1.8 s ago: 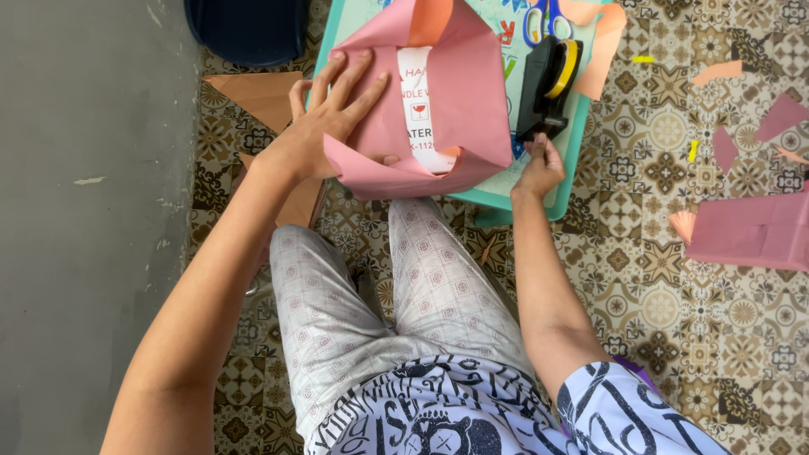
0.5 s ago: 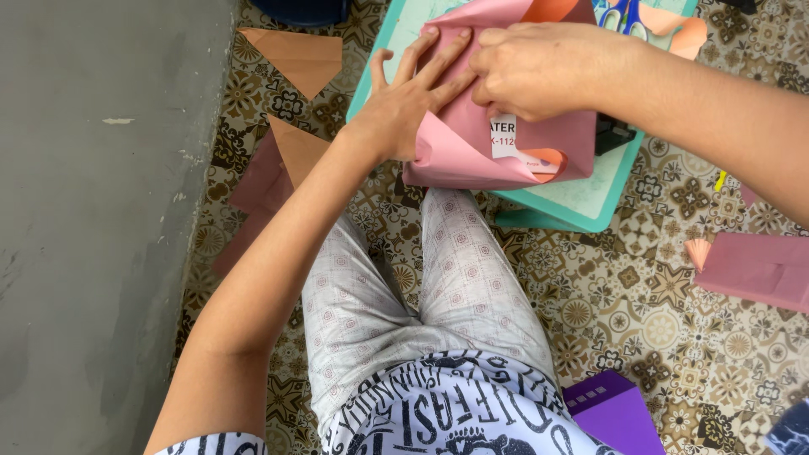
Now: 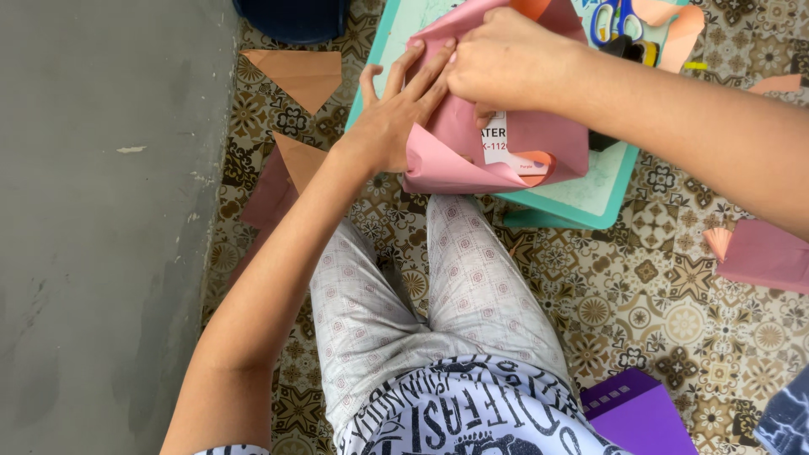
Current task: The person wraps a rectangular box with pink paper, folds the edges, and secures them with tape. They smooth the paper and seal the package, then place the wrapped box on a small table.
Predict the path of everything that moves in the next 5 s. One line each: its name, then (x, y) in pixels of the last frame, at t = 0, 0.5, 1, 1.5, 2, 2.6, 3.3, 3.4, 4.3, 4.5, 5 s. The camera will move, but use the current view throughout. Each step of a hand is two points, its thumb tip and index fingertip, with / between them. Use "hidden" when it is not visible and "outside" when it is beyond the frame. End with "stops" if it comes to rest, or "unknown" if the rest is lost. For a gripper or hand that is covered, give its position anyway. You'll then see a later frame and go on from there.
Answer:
box wrapped in pink paper: (493, 104) (489, 103) (490, 108) (489, 112) (488, 131) (488, 138) (499, 109) (496, 112) (487, 123) (490, 114) (483, 107)
left hand: (408, 173)/(451, 68) (426, 177)/(452, 57) (434, 119)/(441, 60) (447, 43)/(455, 20) (446, 69)/(460, 43) (441, 68)/(452, 46) (507, 81)/outside (521, 38)/outside unknown
right hand: (487, 121)/(496, 88) (483, 93)/(510, 47) (563, 9)/(579, 3) (556, 47)/(554, 33) (553, 67)/(546, 55) (553, 76)/(540, 56) (575, 76)/(591, 55) (575, 55)/(584, 34) (558, 49)/(567, 46) (563, 46)/(576, 37) (455, 43)/(483, 24)

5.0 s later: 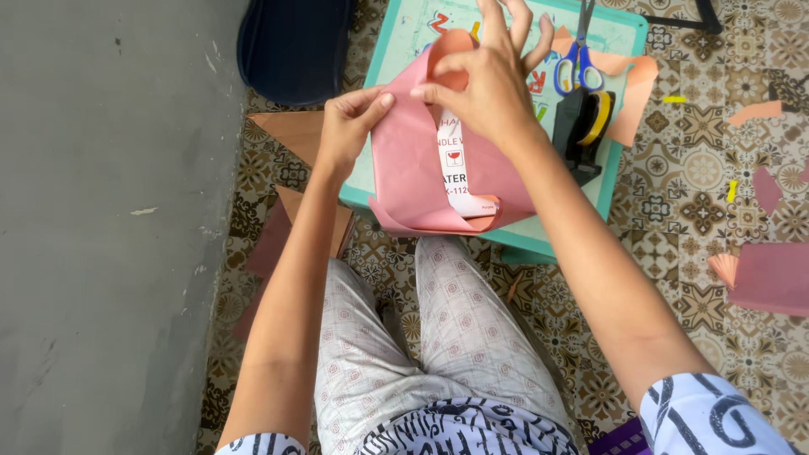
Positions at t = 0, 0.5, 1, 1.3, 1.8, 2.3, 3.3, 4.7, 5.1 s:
left hand: (389, 99)/(395, 90) (413, 93)/(412, 72) (409, 93)/(404, 65) (411, 91)/(405, 62) (395, 90)/(397, 75) (415, 98)/(412, 78) (423, 124)/(448, 95) (408, 70)/(409, 61) (409, 70)/(409, 66)
right hand: (420, 97)/(445, 78) (425, 86)/(421, 48) (421, 64)/(425, 60) (470, 43)/(496, 26) (438, 60)/(464, 36) (512, 101)/(521, 88) (513, 112)/(506, 98) (422, 140)/(414, 96) (423, 142)/(415, 100)

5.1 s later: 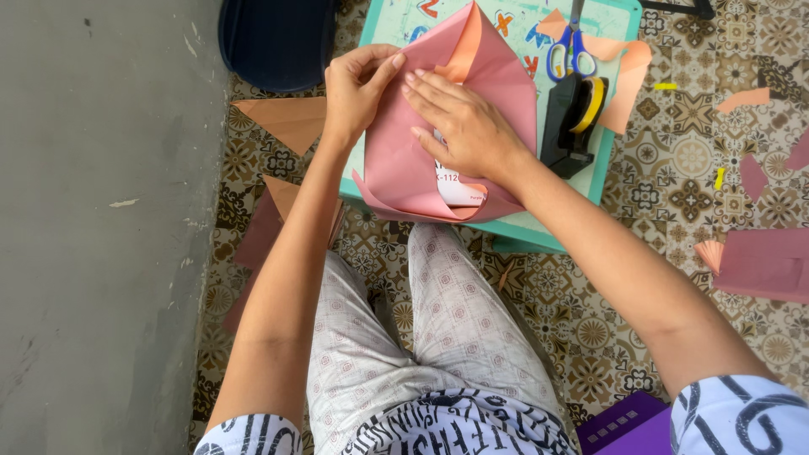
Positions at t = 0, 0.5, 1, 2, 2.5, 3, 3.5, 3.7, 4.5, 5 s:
left hand: (400, 56)/(399, 52) (396, 76)/(396, 57) (400, 81)/(400, 68) (393, 93)/(397, 86) (407, 101)/(421, 85) (412, 108)/(429, 90) (419, 116)/(418, 104) (429, 136)/(432, 108) (438, 155)/(450, 124) (440, 123)/(438, 89)
right hand: (416, 131)/(407, 87) (416, 130)/(408, 90) (422, 119)/(417, 107) (500, 122)/(499, 55) (497, 95)/(493, 93) (472, 111)/(471, 95) (485, 108)/(483, 105) (477, 126)/(480, 120) (493, 131)/(488, 109) (463, 117)/(471, 76)

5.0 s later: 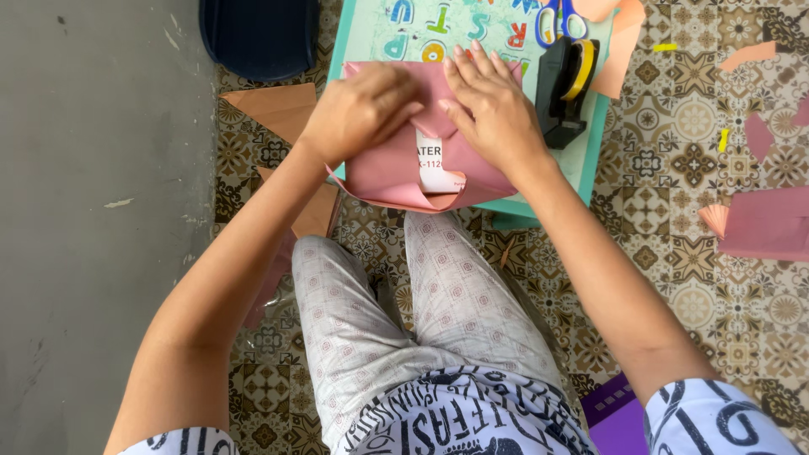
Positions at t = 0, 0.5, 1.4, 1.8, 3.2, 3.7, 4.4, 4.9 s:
left hand: (416, 111)/(413, 76) (384, 114)/(382, 68) (343, 100)/(362, 83) (399, 226)/(379, 198) (413, 212)/(407, 195) (415, 177)/(413, 171) (433, 158)/(426, 147) (438, 122)/(438, 114)
right hand: (440, 103)/(445, 60) (431, 129)/(446, 63) (469, 115)/(463, 77) (487, 218)/(496, 198) (469, 211)/(473, 189) (481, 175)/(480, 173) (466, 142)/(462, 150) (479, 154)/(499, 130)

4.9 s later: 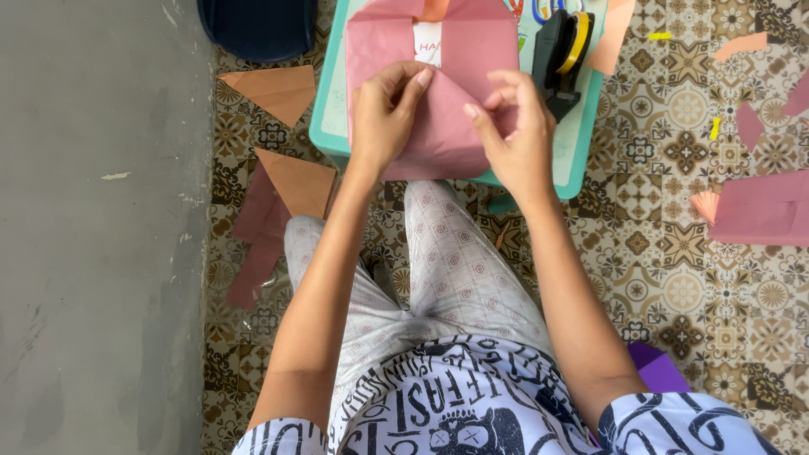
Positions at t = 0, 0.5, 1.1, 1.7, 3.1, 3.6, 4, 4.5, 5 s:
box wrapped in pink paper: (432, 92) (435, 89) (436, 86) (436, 88) (437, 83) (435, 89) (435, 100) (368, 81) (376, 47)
left hand: (428, 75)/(430, 69) (451, 75)/(444, 65) (445, 72)/(435, 54) (389, 109)/(382, 104) (404, 76)/(406, 85) (375, 54)/(379, 41) (372, 44)/(373, 34) (396, 161)/(393, 166) (351, 137)/(313, 107)
right hand: (468, 105)/(488, 81) (481, 108)/(493, 103) (461, 148)/(462, 122) (453, 135)/(457, 108) (449, 63)/(454, 42) (522, 20)/outside (493, 13)/(497, 11) outside (444, 131)/(450, 95)

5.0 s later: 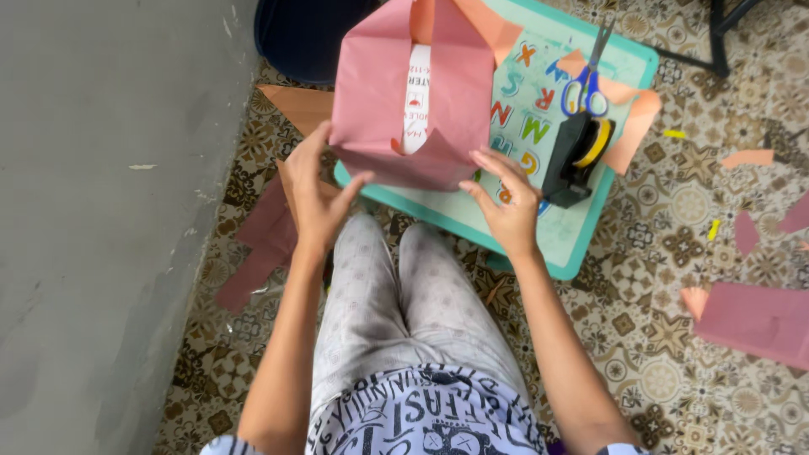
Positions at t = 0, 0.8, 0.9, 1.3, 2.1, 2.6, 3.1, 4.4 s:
box wrapped in pink paper: (413, 101) (399, 108) stops
left hand: (373, 175)/(344, 141) (382, 122)/(375, 125) (380, 113)/(372, 122) (375, 97)/(368, 92) (443, 148)/(426, 95) (432, 124)/(422, 84) (413, 114)/(414, 78) (423, 119)/(411, 74)
right hand: (459, 186)/(471, 156) (448, 130)/(455, 124) (447, 126)/(454, 123) (444, 112)/(450, 110) (460, 120)/(456, 106) (446, 160)/(444, 132) (432, 124)/(424, 99) (588, 166)/(581, 178)

